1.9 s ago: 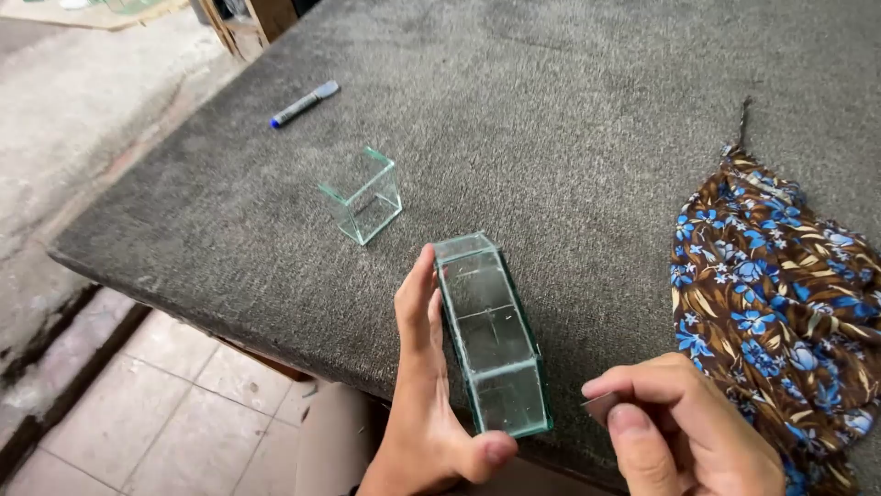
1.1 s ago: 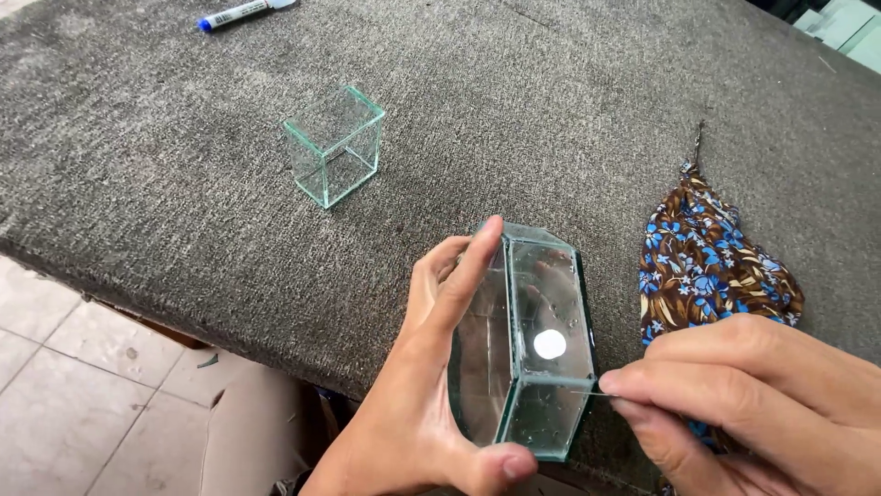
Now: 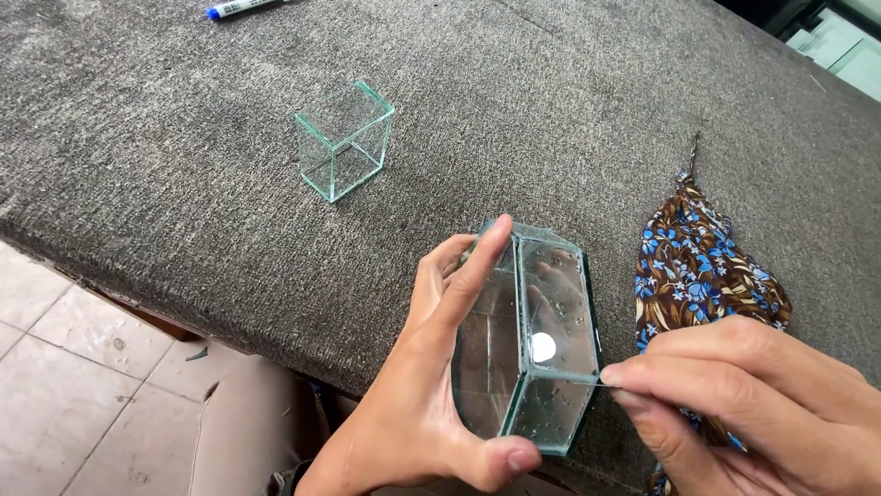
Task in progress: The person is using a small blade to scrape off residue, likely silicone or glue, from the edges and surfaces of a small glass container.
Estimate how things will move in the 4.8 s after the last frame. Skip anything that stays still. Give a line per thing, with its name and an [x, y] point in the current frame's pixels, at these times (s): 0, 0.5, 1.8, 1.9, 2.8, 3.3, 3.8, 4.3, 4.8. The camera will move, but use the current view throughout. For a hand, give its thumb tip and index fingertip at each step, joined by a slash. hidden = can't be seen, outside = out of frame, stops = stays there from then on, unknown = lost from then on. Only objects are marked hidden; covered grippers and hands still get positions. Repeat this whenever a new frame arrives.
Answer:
octagonal glass container: [529, 339] [528, 340] [519, 317] stops
small metal blade: [592, 384] [593, 387] [603, 371] [606, 372] [595, 375] [585, 377] [587, 376] [600, 381] [595, 380]
left hand: [533, 458]/[503, 226] [531, 461]/[502, 228] [539, 429]/[563, 388] [531, 377]/[562, 393] [537, 377]/[566, 381] [537, 368]/[569, 385] [538, 369]/[570, 386] [535, 370]/[571, 385] [543, 364]/[570, 385]

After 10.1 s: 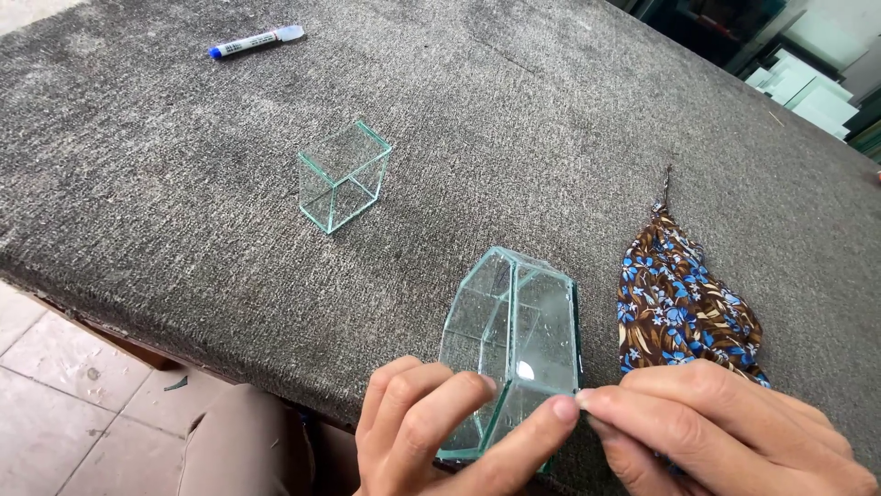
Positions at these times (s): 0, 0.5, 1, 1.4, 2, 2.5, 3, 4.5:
left hand: [549, 388]/[566, 413] [532, 404]/[550, 424] [519, 424]/[561, 411] [532, 398]/[552, 422] [531, 399]/[552, 426] [531, 399]/[551, 424] [532, 405]/[553, 425] [527, 435]/[552, 424]
right hand: [610, 414]/[584, 396] [624, 411]/[607, 401] [607, 399]/[590, 390] [606, 408]/[589, 399] [597, 402]/[580, 396] [601, 390]/[584, 388] [595, 393]/[581, 396] [603, 393]/[586, 393]

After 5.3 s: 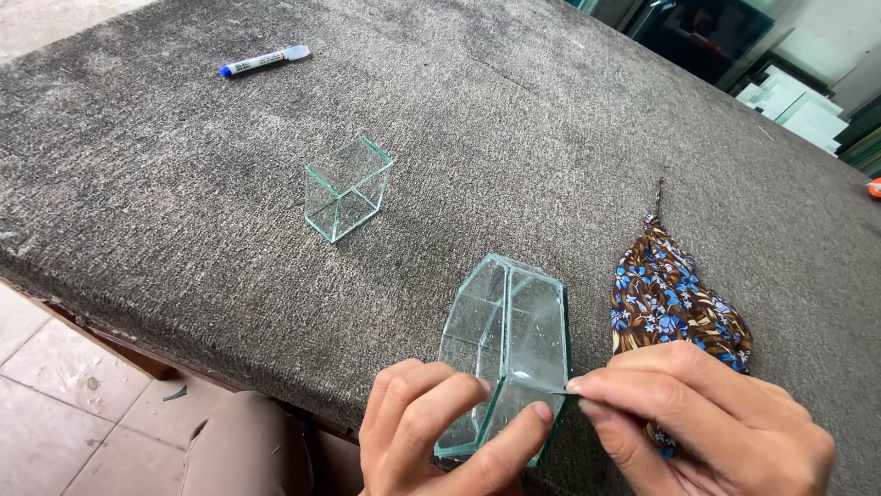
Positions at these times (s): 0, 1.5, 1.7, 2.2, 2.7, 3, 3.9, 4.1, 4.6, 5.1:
octagonal glass container: [504, 357] [503, 359] [503, 359] [503, 359] [503, 359] [503, 359] [522, 364] [521, 363] [522, 363] [524, 371]
small metal blade: [566, 394] outside outside outside outside outside outside outside [619, 435] [575, 288]
left hand: [516, 421]/[547, 414] [534, 483]/[532, 494] [488, 495]/outside [535, 370]/[535, 376] [560, 391]/[542, 368] [452, 338]/[464, 390] [571, 452]/[552, 342] [566, 433]/[559, 400] [567, 477]/[495, 263] [514, 393]/[533, 259]
right hand: [588, 385]/[576, 384] outside outside outside outside outside outside/[580, 492] outside [638, 439]/[636, 417] [591, 280]/[589, 279]

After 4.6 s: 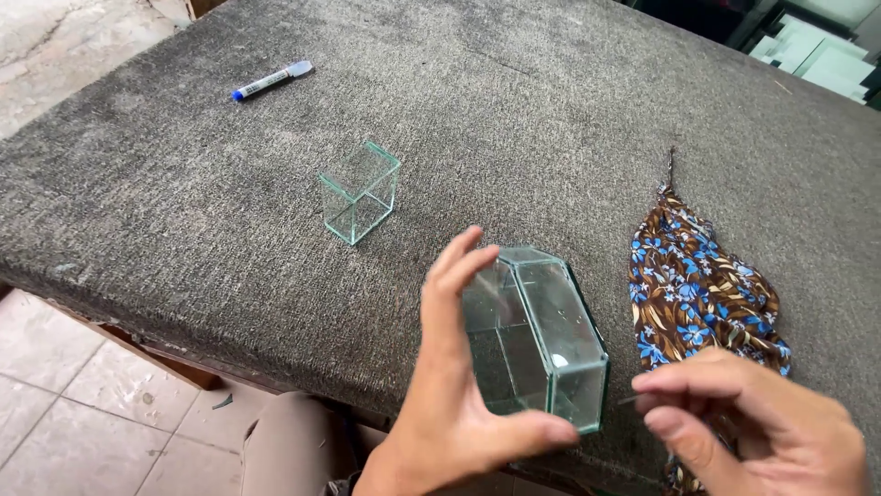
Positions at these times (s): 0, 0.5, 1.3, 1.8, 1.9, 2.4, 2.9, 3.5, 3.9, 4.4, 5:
octagonal glass container: [534, 342] [537, 350] [542, 315] [540, 316] [536, 318] stops
small metal blade: [632, 401] [576, 266] [561, 272] [552, 275] [550, 276] [551, 283] [549, 279] [548, 291] [547, 286] [547, 312] [547, 290]
left hand: [572, 436]/[495, 250] [516, 364]/[532, 243] [488, 301]/[539, 248] [490, 308]/[536, 248] [487, 316]/[528, 250] [509, 316]/[526, 250] [499, 320]/[526, 251] [508, 321]/[525, 252] [507, 325]/[526, 251] [511, 326]/[524, 251] [506, 332]/[525, 253]
right hand: [650, 403]/[647, 383] [590, 258]/[589, 257] [564, 251]/[556, 269] [566, 255]/[556, 268] [567, 267]/[559, 264] [557, 265]/[555, 270] [558, 265]/[547, 268] [558, 276]/[552, 278] [558, 272]/[552, 275] [558, 293]/[551, 301] [560, 277]/[551, 286]

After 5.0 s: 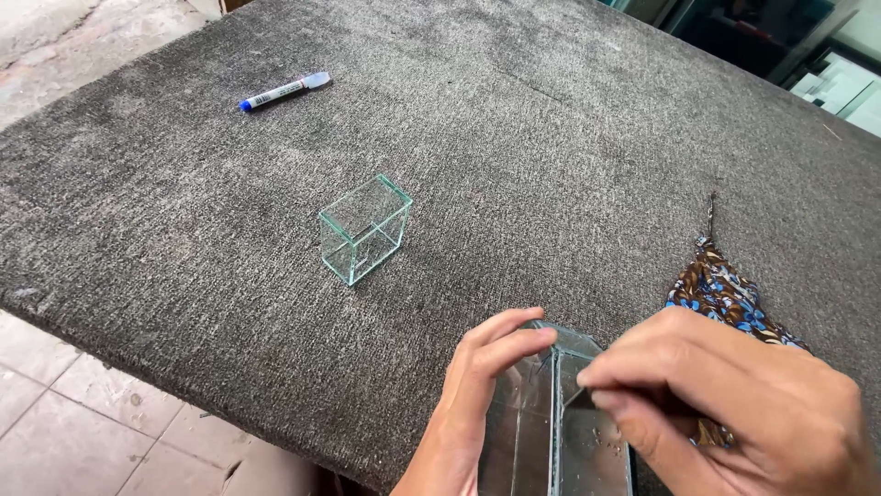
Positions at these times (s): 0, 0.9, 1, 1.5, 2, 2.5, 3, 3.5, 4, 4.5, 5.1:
octagonal glass container: [553, 419] [552, 422] [553, 423] [553, 423] [553, 424] [555, 425] [560, 426] [566, 444] [571, 453] [564, 445] [560, 429]
small metal blade: [578, 400] [576, 426] [577, 412] [575, 430] [576, 434] [581, 407] [622, 376] [649, 435] [622, 416] [596, 398] [579, 390]
left hand: outside/[551, 337] outside/[550, 337] outside/[553, 338] outside/[551, 339] outside/[550, 339] outside/[551, 339] outside/[547, 335] outside/[495, 476] outside/[574, 362] outside/[549, 331] [537, 387]/[541, 327]
right hand: [597, 386]/[583, 392] [597, 412]/[587, 403] [599, 390]/[586, 391] [599, 411]/[584, 411] [600, 410]/[586, 413] [599, 389]/[589, 391] [640, 359]/[622, 351] [658, 455]/[603, 415] [665, 459]/[606, 422] [607, 403]/[594, 383] [587, 388]/[581, 367]

